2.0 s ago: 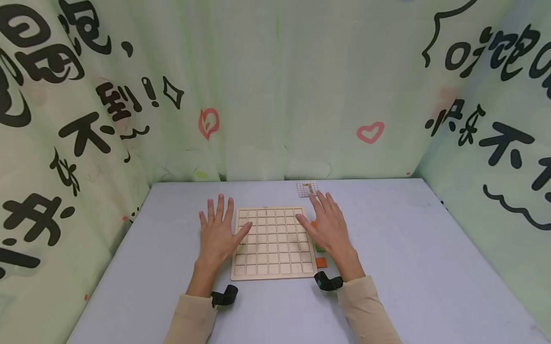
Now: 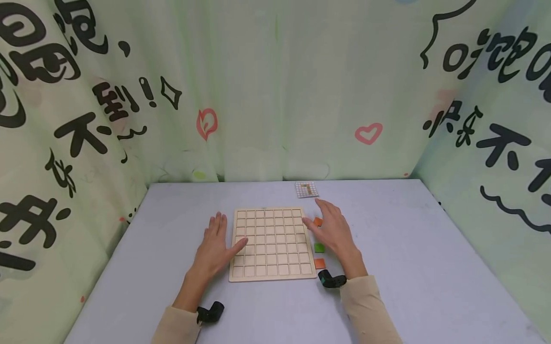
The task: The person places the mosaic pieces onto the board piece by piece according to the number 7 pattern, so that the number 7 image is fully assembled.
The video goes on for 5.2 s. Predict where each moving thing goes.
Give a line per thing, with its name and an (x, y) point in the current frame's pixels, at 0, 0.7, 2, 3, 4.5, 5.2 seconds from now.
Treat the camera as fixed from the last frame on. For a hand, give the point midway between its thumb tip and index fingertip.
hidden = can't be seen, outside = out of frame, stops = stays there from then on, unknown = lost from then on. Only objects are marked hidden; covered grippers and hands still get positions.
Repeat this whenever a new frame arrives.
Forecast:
orange square mosaic tile: (318, 222) (318, 222) (317, 221) (317, 221) (296, 217) (281, 216)
left hand: (243, 226) (250, 241) (251, 256) (251, 256) unknown
right hand: (317, 208) (322, 210) (325, 218) (324, 219) (303, 215) (290, 213)

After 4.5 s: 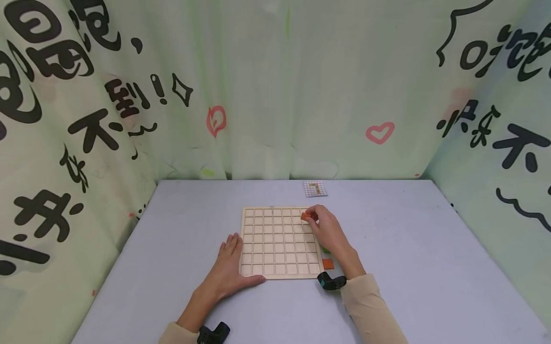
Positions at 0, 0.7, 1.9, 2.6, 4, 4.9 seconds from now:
orange square mosaic tile: (305, 216) (290, 215) (271, 218) (269, 219) stops
right hand: (312, 215) (298, 213) (279, 214) stops

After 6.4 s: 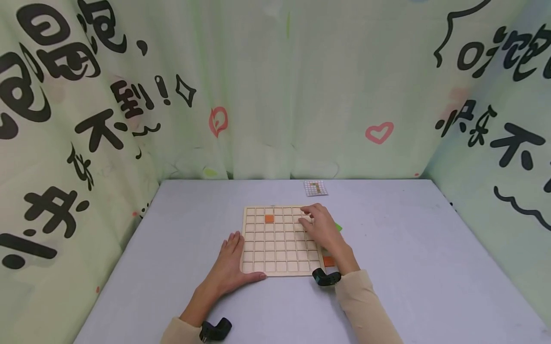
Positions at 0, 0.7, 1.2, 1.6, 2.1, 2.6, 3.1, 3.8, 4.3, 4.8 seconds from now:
green square mosaic tile: (339, 227) (339, 227) (339, 227) (335, 227) (335, 226) (335, 227) (331, 221) (313, 216) (299, 214) (289, 214)
right hand: (306, 213) (329, 212) (338, 218) (343, 225) (343, 226) (341, 226) (338, 219) (321, 213) (307, 211) (298, 211)

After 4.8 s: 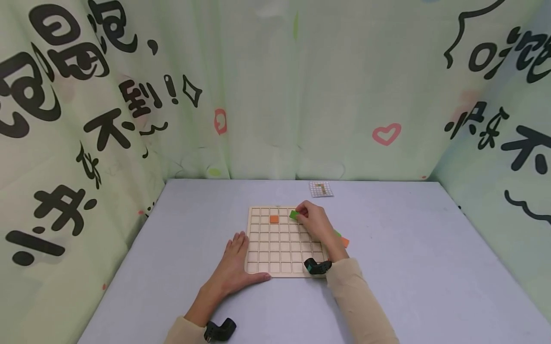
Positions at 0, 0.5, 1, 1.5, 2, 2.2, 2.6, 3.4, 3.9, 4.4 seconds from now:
green square mosaic tile: (294, 215) (289, 217) (285, 218) stops
right hand: (303, 212) (297, 214) (294, 214) (292, 214) (292, 216) (291, 216) (291, 216) (291, 216) (296, 216) (309, 216)

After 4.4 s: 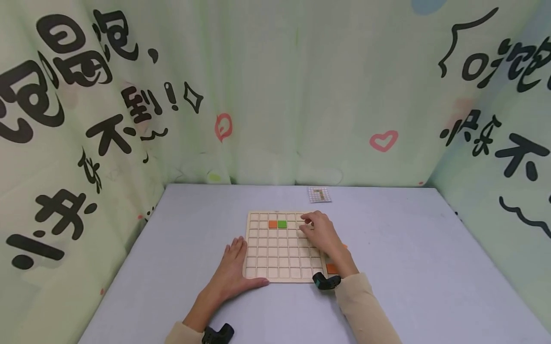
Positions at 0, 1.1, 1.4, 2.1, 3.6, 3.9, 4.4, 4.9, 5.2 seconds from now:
orange square mosaic tile: hidden (324, 233) (325, 232) (321, 226) (292, 223) stops
right hand: (307, 220) (332, 232) (332, 231) (329, 223) (300, 219) (299, 220) (298, 221) (300, 218) (309, 218)

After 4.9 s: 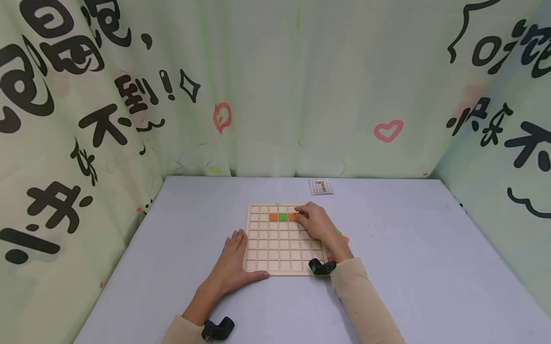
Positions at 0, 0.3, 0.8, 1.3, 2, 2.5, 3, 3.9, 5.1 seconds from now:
green square mosaic tile: (340, 232) (340, 232) (340, 232) (340, 232) (340, 232) (340, 232) (335, 234) (336, 227) (334, 218)
right hand: (302, 211) (310, 212) (323, 210) (328, 212) (332, 218) (336, 228) (339, 227) (340, 226) (340, 215)

